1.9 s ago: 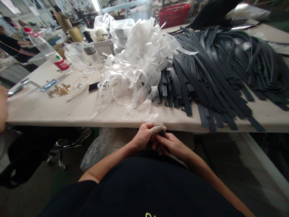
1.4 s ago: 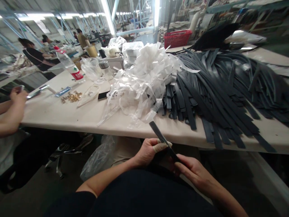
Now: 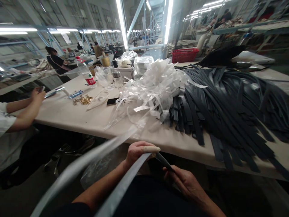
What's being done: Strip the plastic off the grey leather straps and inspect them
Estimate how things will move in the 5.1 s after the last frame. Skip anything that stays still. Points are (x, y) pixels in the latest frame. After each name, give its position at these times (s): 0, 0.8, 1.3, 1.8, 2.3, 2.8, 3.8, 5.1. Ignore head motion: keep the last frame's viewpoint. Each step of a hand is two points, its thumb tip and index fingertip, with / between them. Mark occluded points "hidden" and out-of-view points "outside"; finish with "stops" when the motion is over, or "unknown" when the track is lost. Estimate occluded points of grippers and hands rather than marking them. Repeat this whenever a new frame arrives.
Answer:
grey leather strap: (159, 157) (118, 151) (125, 156) (132, 157) (142, 158) (139, 156) (147, 159) (125, 176)
clear plastic sleeve: (97, 152) (89, 138) (104, 152) (110, 151) (120, 152) (121, 153) (133, 156) (120, 174)
left hand: (156, 155)/(157, 150) (118, 149)/(121, 148) (115, 152)/(120, 151) (123, 150)/(127, 151) (123, 150)/(123, 154) (129, 152)/(128, 155) (131, 153)/(130, 156) (86, 141)/(94, 138)
right hand: (170, 172)/(163, 173) (136, 160)/(141, 165) (136, 162)/(141, 166) (143, 164)/(143, 160) (153, 166)/(156, 166) (149, 161)/(157, 166) (160, 163)/(155, 161) (171, 167)/(167, 167)

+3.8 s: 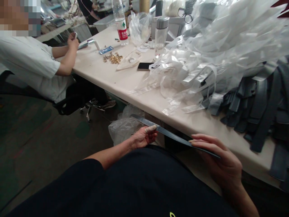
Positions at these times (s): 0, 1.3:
grey leather strap: (176, 138) (153, 144)
clear plastic sleeve: (160, 130) (148, 140)
left hand: (156, 126)/(155, 128) (119, 101)/(126, 99)
right hand: (196, 150)/(192, 146) (209, 158)/(200, 155)

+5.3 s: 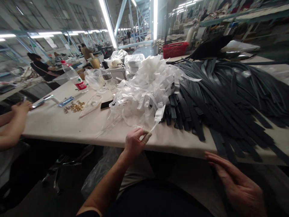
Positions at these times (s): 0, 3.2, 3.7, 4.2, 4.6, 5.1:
clear plastic sleeve: (156, 122) (120, 143) (119, 145) (119, 148) (129, 148) (176, 154)
bunch of dark leather straps: hidden outside (132, 87) (136, 87) stops
grey leather strap: hidden hidden hidden hidden (192, 99) (176, 130)
left hand: (150, 134)/(149, 136) (119, 143)/(119, 141) unknown
right hand: (216, 165)/(210, 157) outside (132, 103)/(130, 95) (189, 106)/(192, 101) (188, 99)/(191, 105) (190, 175)/(191, 180)

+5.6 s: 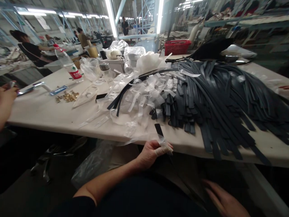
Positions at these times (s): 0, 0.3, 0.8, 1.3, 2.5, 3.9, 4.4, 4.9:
clear plastic sleeve: (160, 143) (151, 147) (142, 142) (150, 144) (173, 156) (178, 159) (212, 179) (189, 173)
grey leather strap: (169, 158) (176, 174) (166, 155) (168, 158) (199, 177) (200, 175) (235, 194) (200, 183)
left hand: (170, 147)/(172, 148) (176, 173)/(173, 169) (149, 141)/(151, 145) (162, 150)/(164, 151) (183, 158)/(185, 163) (174, 155)/(177, 159) (173, 155)/(175, 158) (177, 159)/(180, 162)

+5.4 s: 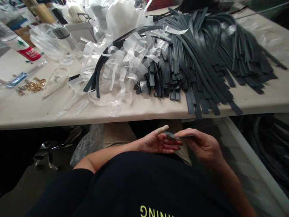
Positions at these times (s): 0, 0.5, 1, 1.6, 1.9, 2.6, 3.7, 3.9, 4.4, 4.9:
clear plastic sleeve: (172, 136) (193, 169) (245, 204) (246, 209) (242, 204) (208, 159) (288, 159) outside hidden hidden
grey leather strap: (178, 137) (198, 173) (248, 209) (246, 209) (242, 204) (214, 154) outside outside hidden hidden
left hand: (168, 128)/(175, 138) (173, 139)/(175, 140) (196, 173)/(204, 170) (203, 168)/(200, 171) (202, 166)/(198, 171) (225, 149)/(216, 152) (155, 136)/(156, 135) (156, 139)/(156, 138) (156, 137)/(156, 137) (154, 138)/(156, 136)

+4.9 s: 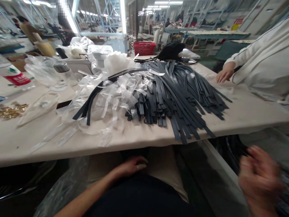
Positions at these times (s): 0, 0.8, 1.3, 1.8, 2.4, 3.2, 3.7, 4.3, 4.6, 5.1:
grey leather strap: hidden (168, 121) (163, 137) (132, 151) (148, 150) (134, 145) (139, 139) (151, 157) (151, 153) (152, 153)
clear plastic sleeve: hidden hidden hidden hidden (105, 130) (126, 147) (133, 144) (129, 127) (129, 129) (123, 127)
left hand: (145, 167)/(147, 164) (146, 166)/(149, 161) (156, 188)/(162, 185) (97, 153)/(109, 153) (107, 149)/(106, 142) (124, 157)/(125, 153) (138, 149)/(140, 154) (135, 133)/(136, 137) (139, 138)/(139, 141) (143, 146)/(146, 146)
right hand: (233, 150)/(243, 139) (176, 140)/(168, 139) (153, 187)/(146, 162) (163, 181)/(158, 175) (147, 154)/(144, 156) (126, 142)/(126, 144) (136, 140)/(133, 140) (157, 162)/(157, 170) (154, 156)/(154, 163) (164, 161)/(159, 149)

